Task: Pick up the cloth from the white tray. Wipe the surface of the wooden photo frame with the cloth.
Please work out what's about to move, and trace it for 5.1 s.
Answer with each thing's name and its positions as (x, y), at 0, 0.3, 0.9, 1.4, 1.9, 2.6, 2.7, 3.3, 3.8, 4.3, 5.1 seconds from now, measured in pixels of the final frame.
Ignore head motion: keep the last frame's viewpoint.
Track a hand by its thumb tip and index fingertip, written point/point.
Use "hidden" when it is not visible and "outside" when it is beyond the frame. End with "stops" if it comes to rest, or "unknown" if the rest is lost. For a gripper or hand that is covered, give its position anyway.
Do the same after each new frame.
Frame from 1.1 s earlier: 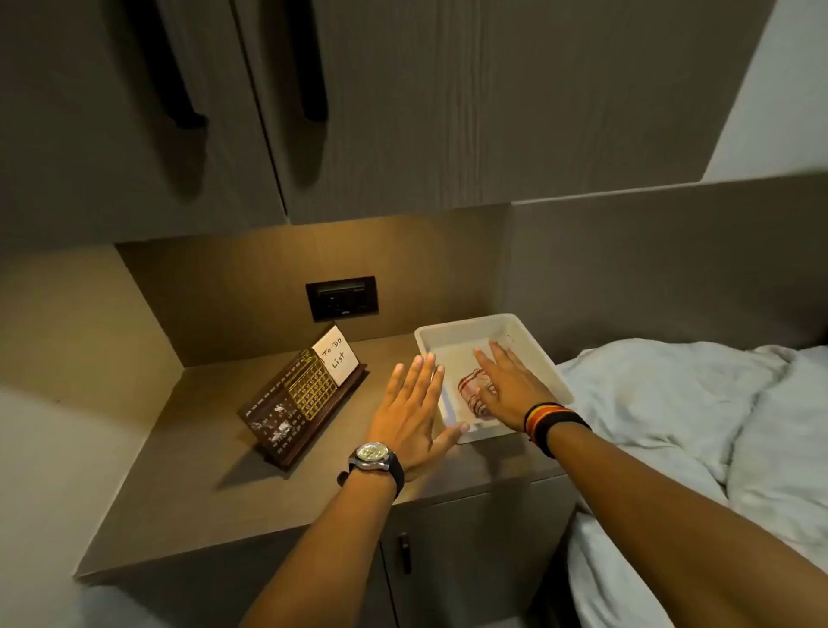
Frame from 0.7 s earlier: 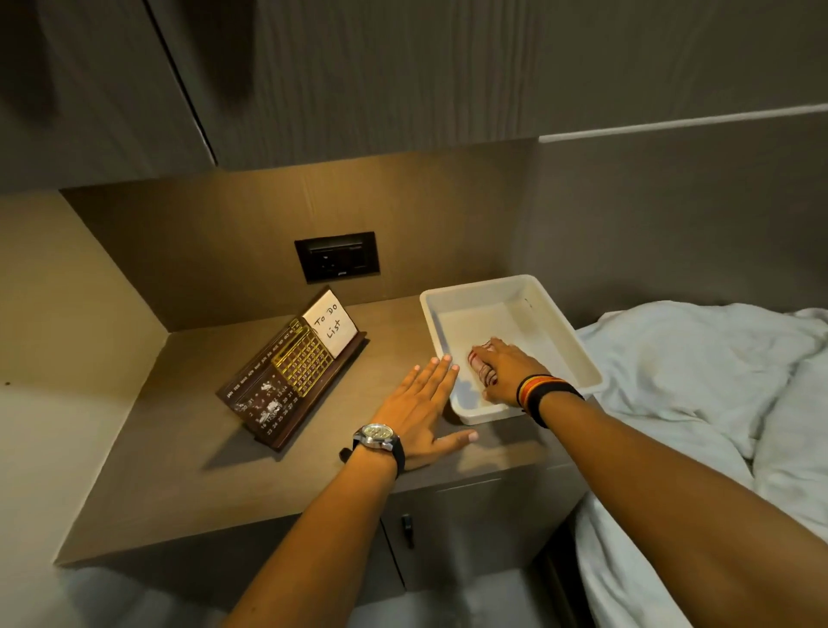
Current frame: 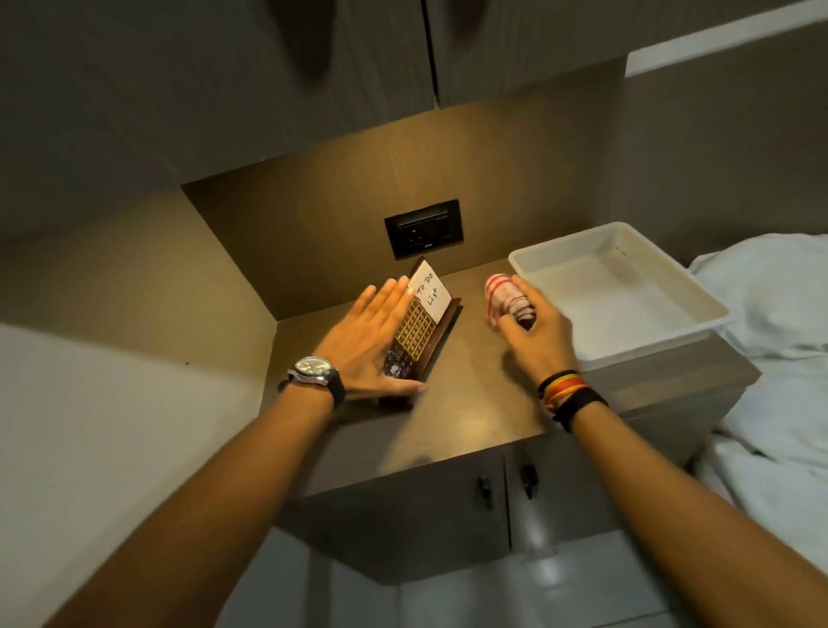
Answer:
red and white striped cloth: (508, 299) (422, 345) (375, 359) (384, 381) (415, 360) (402, 382) (417, 359) (410, 349) (417, 366) (436, 331) (406, 351)
left hand: (421, 388)/(404, 289) (385, 405)/(379, 301) (385, 390)/(377, 305) (397, 392)/(384, 306) (408, 395)/(391, 302) (407, 391)/(390, 303) (410, 394)/(391, 302) (416, 390)/(395, 302) (419, 390)/(397, 301) (425, 392)/(402, 302) (417, 386)/(394, 305)
right hand: (495, 321)/(508, 283) (425, 364)/(433, 324) (384, 388)/(384, 338) (405, 405)/(395, 357) (425, 382)/(423, 341) (418, 403)/(408, 359) (429, 381)/(423, 339) (421, 374)/(413, 330) (423, 396)/(420, 352) (440, 354)/(441, 316) (416, 378)/(402, 336)

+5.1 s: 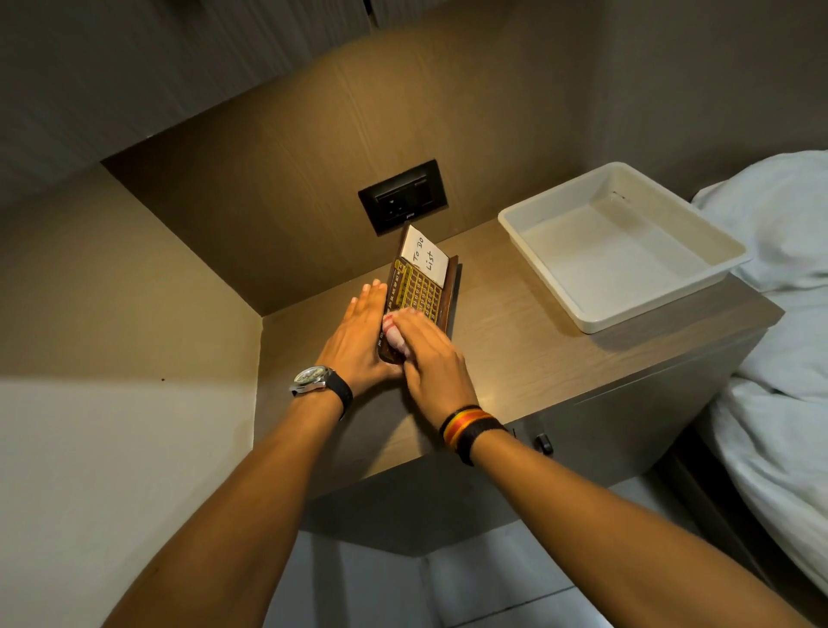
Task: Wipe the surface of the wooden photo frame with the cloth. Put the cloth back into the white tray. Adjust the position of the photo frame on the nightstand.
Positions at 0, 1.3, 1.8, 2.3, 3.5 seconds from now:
red and white striped cloth: (396, 334) (596, 260) hidden hidden (605, 261)
left hand: (415, 367)/(380, 284) (602, 291)/(551, 253) (533, 303)/(475, 280) (451, 347)/(395, 359) (367, 336)/(338, 330)
right hand: (412, 360)/(392, 316) (594, 282)/(580, 252) (527, 241)/(509, 208) (450, 255)/(441, 235) (492, 300)/(487, 272)

